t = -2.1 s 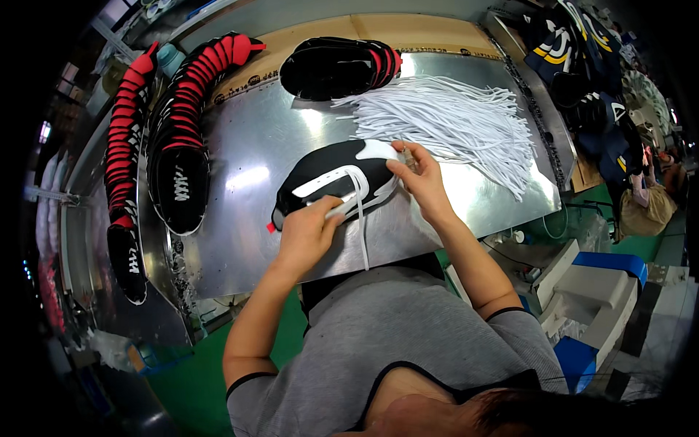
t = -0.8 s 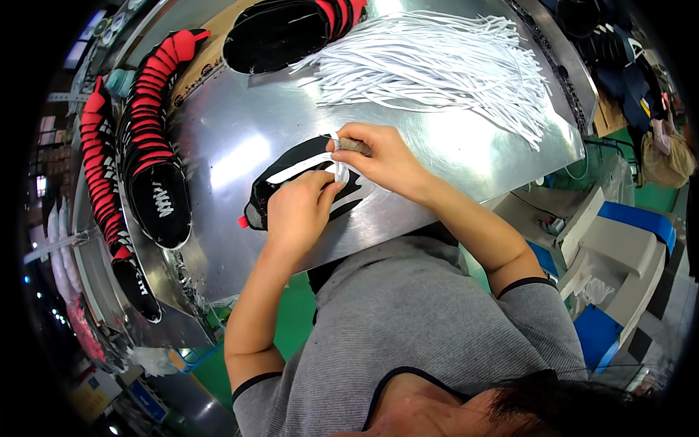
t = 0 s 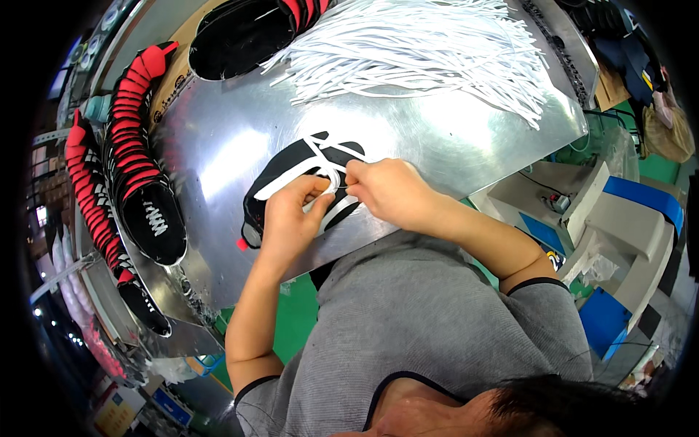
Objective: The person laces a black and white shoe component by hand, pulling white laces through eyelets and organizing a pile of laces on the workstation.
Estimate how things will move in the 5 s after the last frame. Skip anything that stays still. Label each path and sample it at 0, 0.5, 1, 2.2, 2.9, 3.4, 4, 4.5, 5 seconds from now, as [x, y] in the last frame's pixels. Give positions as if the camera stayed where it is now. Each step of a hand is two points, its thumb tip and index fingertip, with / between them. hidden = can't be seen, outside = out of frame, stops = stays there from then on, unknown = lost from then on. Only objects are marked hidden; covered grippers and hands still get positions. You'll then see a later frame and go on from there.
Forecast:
black and white shoe upper: [309, 186] [302, 198] [311, 180] [327, 158] [313, 160] [315, 156] [322, 176] [328, 177] [329, 172]
white shoelace: [327, 166] [350, 212] [362, 206] [258, 190] [344, 166] [348, 166] [358, 188] [360, 186] [361, 169]
left hand: [330, 198]/[323, 189] [322, 217]/[327, 213] [340, 188]/[340, 187] [181, 229]/[181, 224] [309, 167]/[306, 164] [315, 163]/[308, 157] [333, 171]/[331, 171] [337, 180]/[339, 176] [345, 177]/[342, 167]
right hand: [351, 191]/[356, 181] [414, 120]/[416, 109] [347, 153]/[365, 116] [374, 132]/[393, 116] [352, 154]/[346, 152] [348, 152]/[349, 139] [348, 171]/[353, 154] [359, 173]/[364, 169] [349, 137]/[349, 131]

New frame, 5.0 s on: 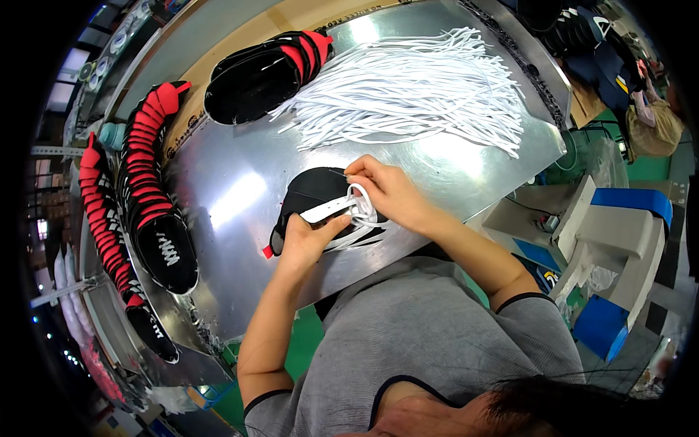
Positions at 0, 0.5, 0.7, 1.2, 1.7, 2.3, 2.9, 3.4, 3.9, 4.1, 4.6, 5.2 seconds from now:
black and white shoe upper: [333, 211] [340, 221] [334, 214] [331, 211] [332, 211] [339, 219] [338, 228] [333, 229] [348, 226] [343, 226] [339, 213] [336, 209]
white shoelace: [362, 208] [318, 222] [302, 223] [350, 217] [351, 216] [341, 229] [356, 227] [355, 238] [346, 228] [351, 224] [364, 230] [357, 221]
left hand: [347, 216]/[344, 207] [256, 260]/[253, 256] [253, 265]/[240, 266] [340, 235]/[329, 230] [345, 238]/[334, 233] [349, 248]/[344, 245] [354, 251]/[341, 238] [340, 227]/[319, 211] [344, 236]/[333, 216] [336, 229]/[322, 207] [340, 214]/[320, 192] [328, 200]/[309, 182]
right hand: [350, 180]/[349, 175] [351, 175]/[353, 164] [346, 170]/[349, 158] [367, 237]/[365, 225] [365, 238]/[367, 228] [348, 232]/[346, 225] [338, 202]/[330, 193] [354, 219]/[351, 203] [349, 228]/[351, 216] [357, 225]/[357, 210] [366, 219]/[358, 210] [366, 220]/[358, 215]

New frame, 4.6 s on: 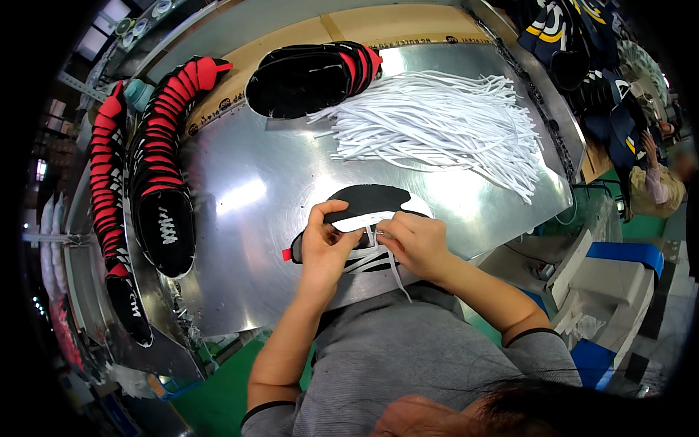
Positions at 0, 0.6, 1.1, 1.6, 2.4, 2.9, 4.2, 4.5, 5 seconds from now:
black and white shoe upper: [360, 229] [356, 225] [359, 217] [360, 205] [358, 198] [353, 211] [355, 211] [353, 219] [351, 235]
white shoelace: [381, 250] [376, 240] [383, 233] [375, 205] [379, 214] [373, 206] [371, 209] [370, 218] [364, 259]
left hand: [361, 230]/[345, 205] [351, 214]/[334, 193] [375, 268]/[363, 231] [368, 230]/[364, 218] [371, 233]/[369, 222] [359, 230]/[357, 214] [369, 230]/[357, 222] [375, 239]/[369, 232] [357, 257]/[360, 255]
right hand: [385, 239]/[380, 229] [384, 241]/[379, 234] [395, 256]/[401, 244] [389, 230]/[394, 221] [382, 226]/[384, 229] [387, 213]/[385, 207] [391, 233]/[397, 231] [378, 232]/[385, 231] [374, 246]/[369, 234]

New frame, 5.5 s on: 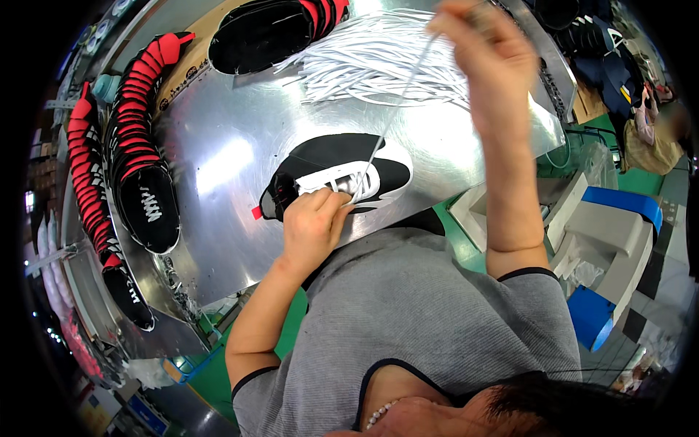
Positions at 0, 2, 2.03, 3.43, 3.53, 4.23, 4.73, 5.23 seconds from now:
black and white shoe upper: [336, 178] [333, 181] [333, 179] [334, 175] [339, 170] [332, 166] stops
white shoelace: [372, 160] [345, 195] [344, 195] [347, 190] [342, 183] [345, 164] stops
left hand: [349, 209]/[344, 201] [333, 179]/[333, 155] [331, 178]/[330, 154] [332, 173]/[324, 146] [322, 163]/[318, 142] [332, 196]/[322, 180] [338, 192]/[326, 184] [340, 193]/[330, 183]
right hand: [442, 28]/[435, 8] [352, 183]/[350, 168] [350, 180]/[349, 167] [354, 187]/[348, 180] [351, 215]/[350, 211] [355, 203]/[341, 181] [357, 194]/[362, 190] [360, 194]/[365, 192]

